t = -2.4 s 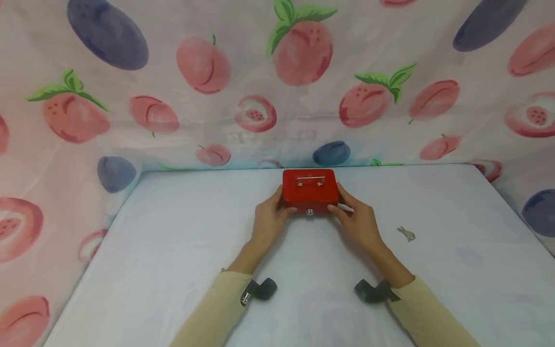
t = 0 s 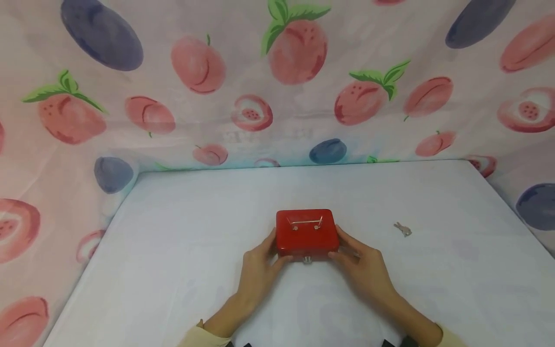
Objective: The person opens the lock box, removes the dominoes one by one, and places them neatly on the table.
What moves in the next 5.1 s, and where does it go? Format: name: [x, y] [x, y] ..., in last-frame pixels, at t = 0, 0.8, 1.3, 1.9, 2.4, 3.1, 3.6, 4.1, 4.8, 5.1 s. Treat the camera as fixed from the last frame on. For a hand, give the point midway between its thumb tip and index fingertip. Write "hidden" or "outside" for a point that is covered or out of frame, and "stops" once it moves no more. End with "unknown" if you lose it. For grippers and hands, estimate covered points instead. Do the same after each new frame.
red metal lock box: [307, 234] [305, 241] [306, 241] [306, 241] [305, 237] [305, 231] [305, 226] [307, 222] [305, 221] [303, 219]
left hand: [288, 240] [286, 249] [284, 248] [282, 243] [281, 237] [282, 226] [286, 223] [289, 220] stops
right hand: [334, 240] [333, 249] [333, 247] [329, 240] [330, 233] [330, 222] [331, 215] [333, 210] [374, 213] [395, 219]

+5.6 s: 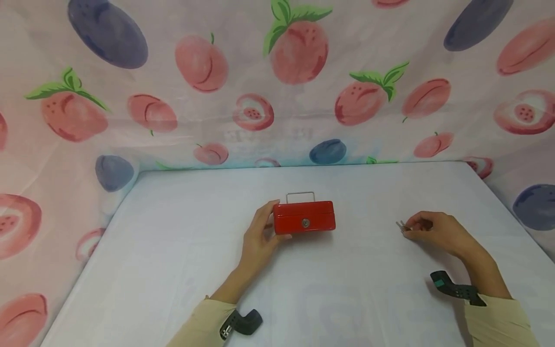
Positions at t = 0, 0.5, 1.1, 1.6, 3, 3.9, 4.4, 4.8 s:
small silver keys on a ring: [405, 228] [405, 228] [405, 226] [405, 224] [400, 204] [360, 204] [331, 211] [316, 221]
right hand: [405, 230] [405, 231] [407, 231] [406, 225] [397, 202] [363, 206] [335, 210] [319, 222]

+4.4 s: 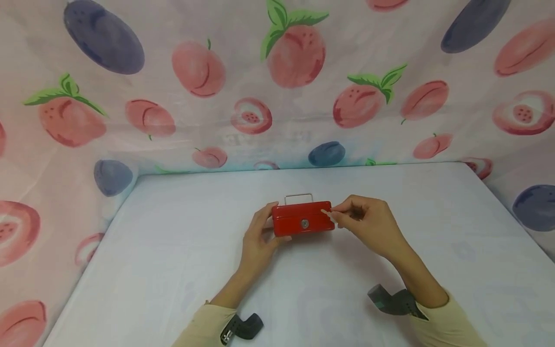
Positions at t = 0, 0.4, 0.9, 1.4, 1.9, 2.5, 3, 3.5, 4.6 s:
small silver keys on a ring: [330, 215] [314, 225] [312, 227] [307, 227] [308, 230] [307, 232] [306, 233] [307, 234] [305, 227]
right hand: [334, 213] [318, 226] [316, 228] [308, 230] [308, 223] [304, 224] [305, 226] stops

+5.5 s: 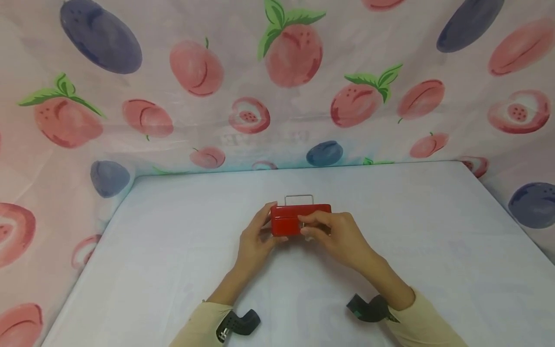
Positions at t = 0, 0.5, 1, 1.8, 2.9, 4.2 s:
right hand: [302, 227] [303, 227] [303, 227] [303, 226] [304, 228] [325, 212]

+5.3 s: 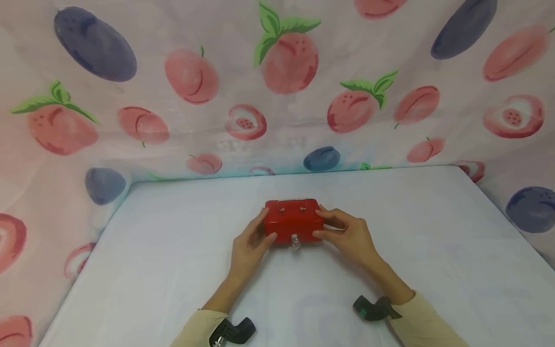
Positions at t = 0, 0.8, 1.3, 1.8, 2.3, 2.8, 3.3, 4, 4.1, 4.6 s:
left hand: [274, 222] [272, 223] [272, 224] [273, 223] [272, 223] [272, 223] [271, 223] [270, 214] [270, 211] [269, 203]
right hand: [317, 222] [315, 225] [315, 227] [316, 222] [315, 223] [315, 221] [315, 222] [315, 216] [315, 214] [317, 205]

